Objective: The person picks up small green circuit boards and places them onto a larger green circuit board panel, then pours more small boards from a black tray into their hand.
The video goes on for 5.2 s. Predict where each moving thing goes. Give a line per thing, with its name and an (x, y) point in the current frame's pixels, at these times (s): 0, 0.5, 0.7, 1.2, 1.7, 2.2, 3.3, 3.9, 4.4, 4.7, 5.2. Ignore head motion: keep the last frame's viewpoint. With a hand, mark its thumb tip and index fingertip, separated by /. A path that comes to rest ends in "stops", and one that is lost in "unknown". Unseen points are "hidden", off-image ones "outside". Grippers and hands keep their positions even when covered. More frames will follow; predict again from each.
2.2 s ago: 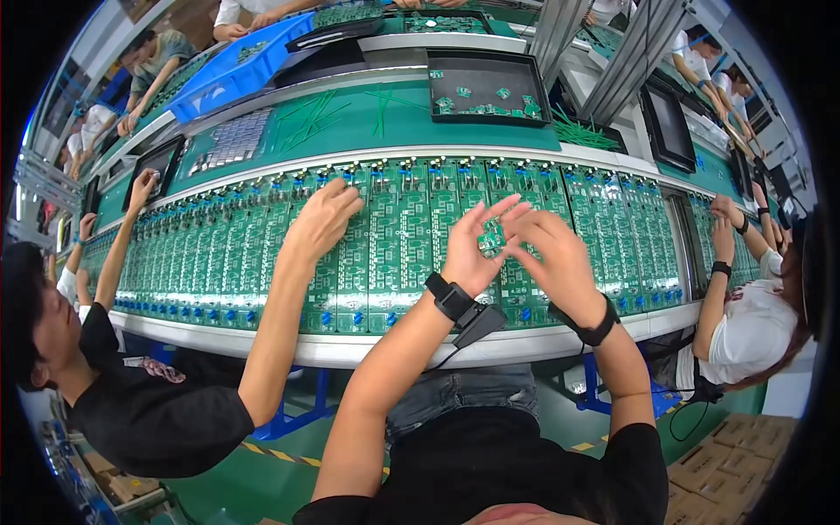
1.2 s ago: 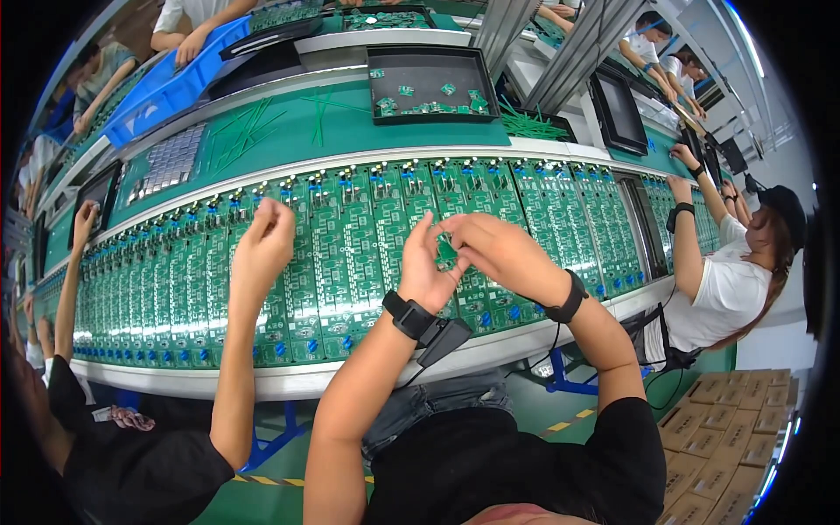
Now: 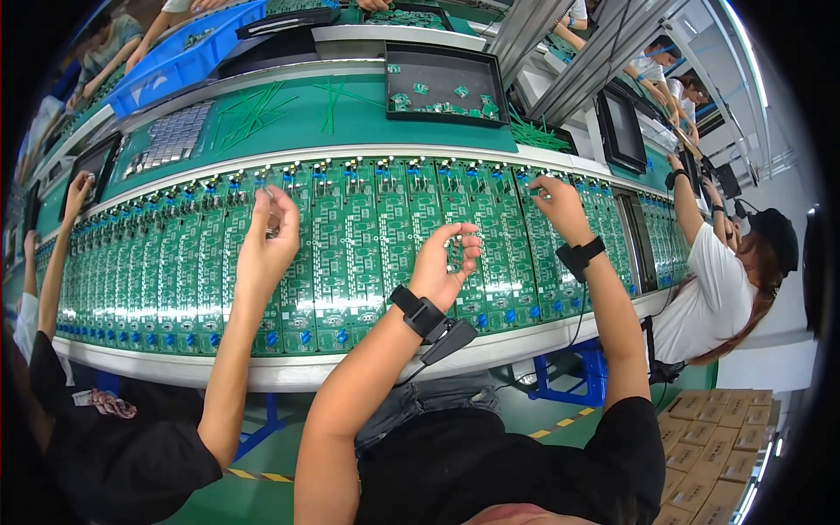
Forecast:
small green circuit board: hidden hidden hidden hidden (466, 239) (534, 179) (528, 184) (523, 185) (520, 185) (519, 185) hidden
left hand: (458, 226)/(471, 229) (459, 227)/(472, 230) (462, 228)/(474, 230) (453, 216)/(480, 213) (444, 214)/(479, 211) (447, 212)/(472, 218) (454, 215)/(474, 221) (457, 215)/(477, 222) (458, 215)/(478, 221) (459, 212)/(488, 209) (455, 214)/(484, 210)
right hand: (537, 199)/(535, 185) (537, 195)/(533, 178) (537, 192)/(531, 173) (521, 194)/(518, 176) (477, 257)/(470, 240) (540, 184)/(534, 173) (534, 194)/(528, 177) (530, 193)/(524, 178) (525, 194)/(520, 177) (525, 193)/(519, 176) (488, 239)/(479, 225)

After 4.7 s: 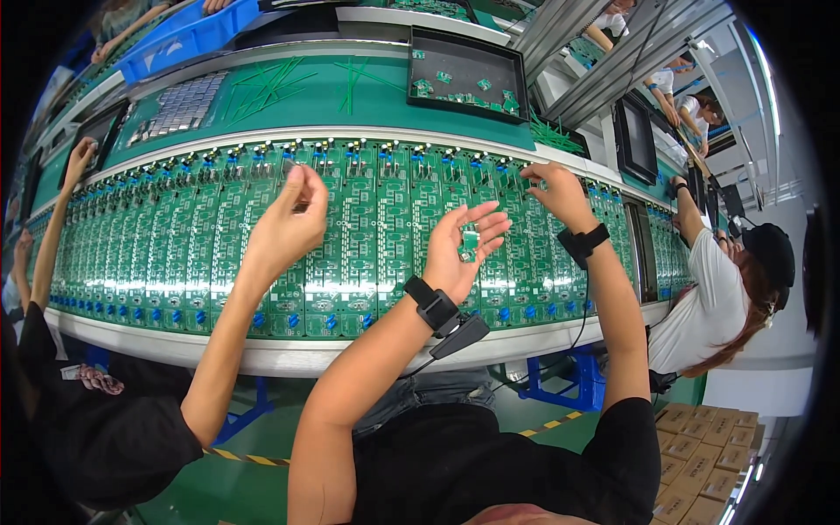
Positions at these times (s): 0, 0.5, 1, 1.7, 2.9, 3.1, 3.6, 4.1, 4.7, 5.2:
handful of small green circuit boards: (469, 244) (472, 247) (474, 251) (481, 247) (482, 256) (480, 258) (482, 257) stops
small green circuit board: hidden (480, 241) (486, 228) (569, 189) (554, 187) hidden hidden hidden hidden hidden
small green circuit board: hidden hidden hidden (488, 233) (504, 227) (505, 227) (509, 226) (551, 191) (549, 188) hidden
left hand: (464, 205)/(494, 205) (459, 206)/(490, 205) (475, 209)/(494, 215) (487, 221)/(499, 217) (500, 219)/(506, 219) (498, 220)/(500, 222) (493, 217)/(500, 223) (490, 223)/(501, 233) (492, 225)/(504, 234) (474, 207)/(500, 210)
right hand: (533, 191)/(528, 174) (491, 235)/(483, 220) (502, 231)/(497, 220) (569, 197)/(571, 185) (553, 192)/(552, 177) (520, 233)/(515, 207) (523, 235)/(521, 214) (552, 196)/(555, 185) (553, 194)/(554, 181) (503, 248)/(502, 228)

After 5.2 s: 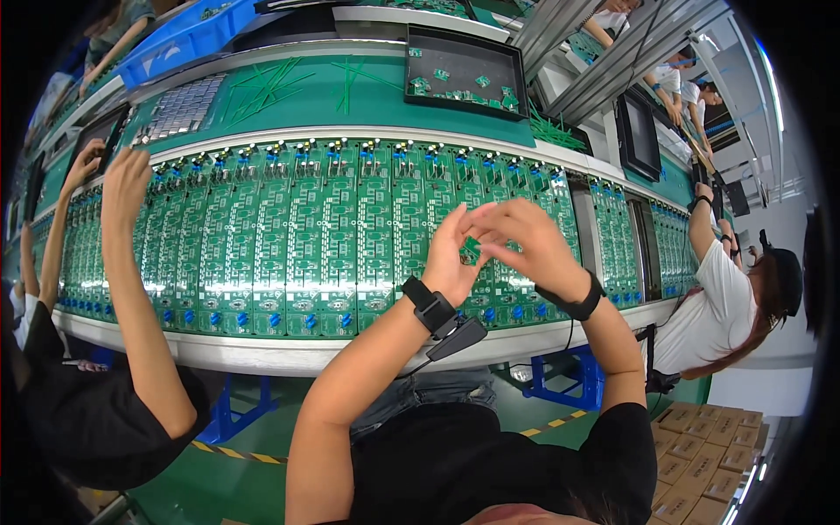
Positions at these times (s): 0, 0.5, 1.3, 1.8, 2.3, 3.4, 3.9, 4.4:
small green circuit board: (472, 244) (515, 200) (571, 189) (570, 187) (566, 182) hidden hidden hidden
small green circuit board: hidden hidden hidden hidden hidden (515, 210) (562, 186) (561, 183)
left hand: (460, 205)/(489, 209) (465, 210)/(492, 221) (476, 215)/(493, 227) (475, 212)/(494, 223) (471, 209)/(492, 219) (467, 202)/(500, 208) (476, 208)/(504, 217) (476, 206)/(502, 217)
right hand: (488, 249)/(487, 228) (521, 210)/(516, 193) (572, 192)/(575, 186) (570, 189)/(573, 186) (568, 189)/(569, 185) (525, 220)/(523, 205) (564, 194)/(563, 186) (564, 188)/(563, 182)

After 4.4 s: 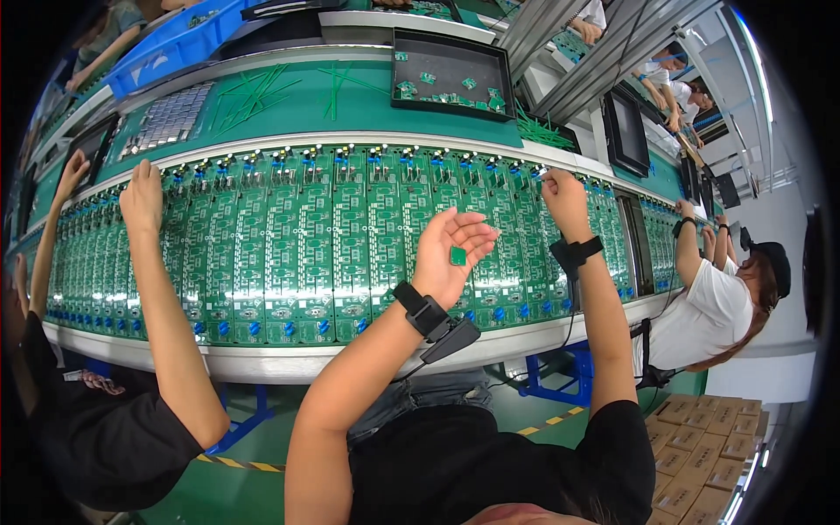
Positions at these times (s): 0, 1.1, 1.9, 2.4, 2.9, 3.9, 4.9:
right hand: (547, 186)/(545, 179) (543, 181)/(541, 177) (472, 90)/(494, 95) (411, 73)/(427, 82) (399, 82)/(417, 87) (426, 61)/(438, 84) (449, 244)/(460, 234)

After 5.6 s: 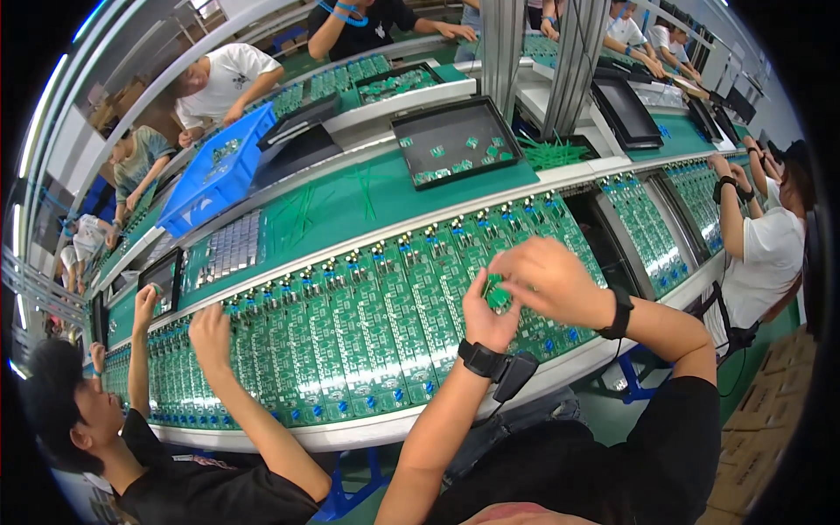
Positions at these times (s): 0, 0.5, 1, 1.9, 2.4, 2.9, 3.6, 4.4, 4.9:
handful of small green circuit boards: (496, 294) (516, 303) (518, 307) (518, 308) (520, 307) (520, 307) (522, 308) (525, 303) (526, 300)
small green circuit board: hidden hidden (523, 311) (619, 189) (615, 185) (611, 182) hidden hidden hidden
large green circuit board panel: (643, 234) (643, 234) (643, 234) (643, 234) (643, 234) (643, 234) (639, 233) (616, 254) (619, 230)
left hand: (480, 270)/(496, 256) (506, 273)/(532, 260) (510, 277)/(534, 272) (513, 281)/(525, 286) (515, 280)/(526, 284) (516, 280)/(526, 284) (517, 280)/(529, 284) (520, 277)/(534, 278) (518, 270)/(538, 261)
right hand: (511, 294)/(509, 279) (538, 308)/(534, 294) (545, 316)/(551, 304) (622, 193)/(621, 190) (621, 188)/(618, 185) (619, 186)/(616, 185) (617, 185)/(615, 184) (580, 194)/(579, 195) (552, 244)/(553, 238)

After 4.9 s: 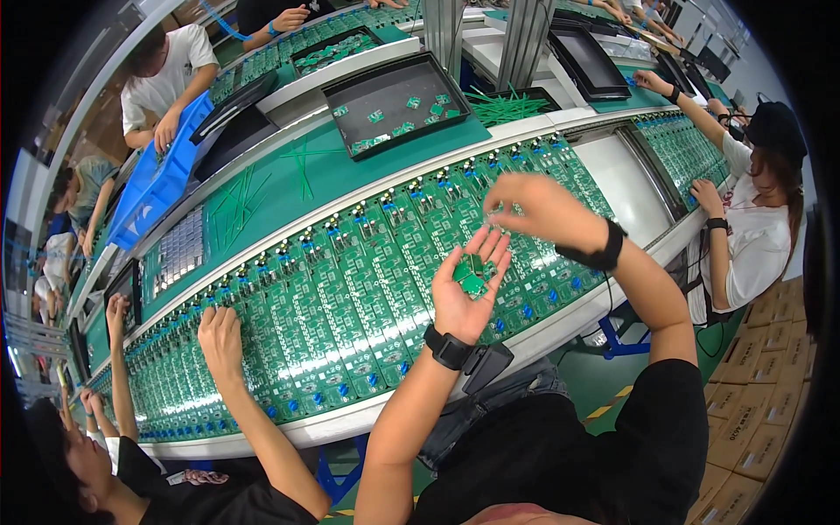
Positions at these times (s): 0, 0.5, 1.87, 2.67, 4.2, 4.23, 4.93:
right hand: (499, 213)/(500, 205) (490, 267)/(488, 253) (528, 161)/(526, 157) (483, 268)/(479, 254) (559, 159)/(556, 158) stops

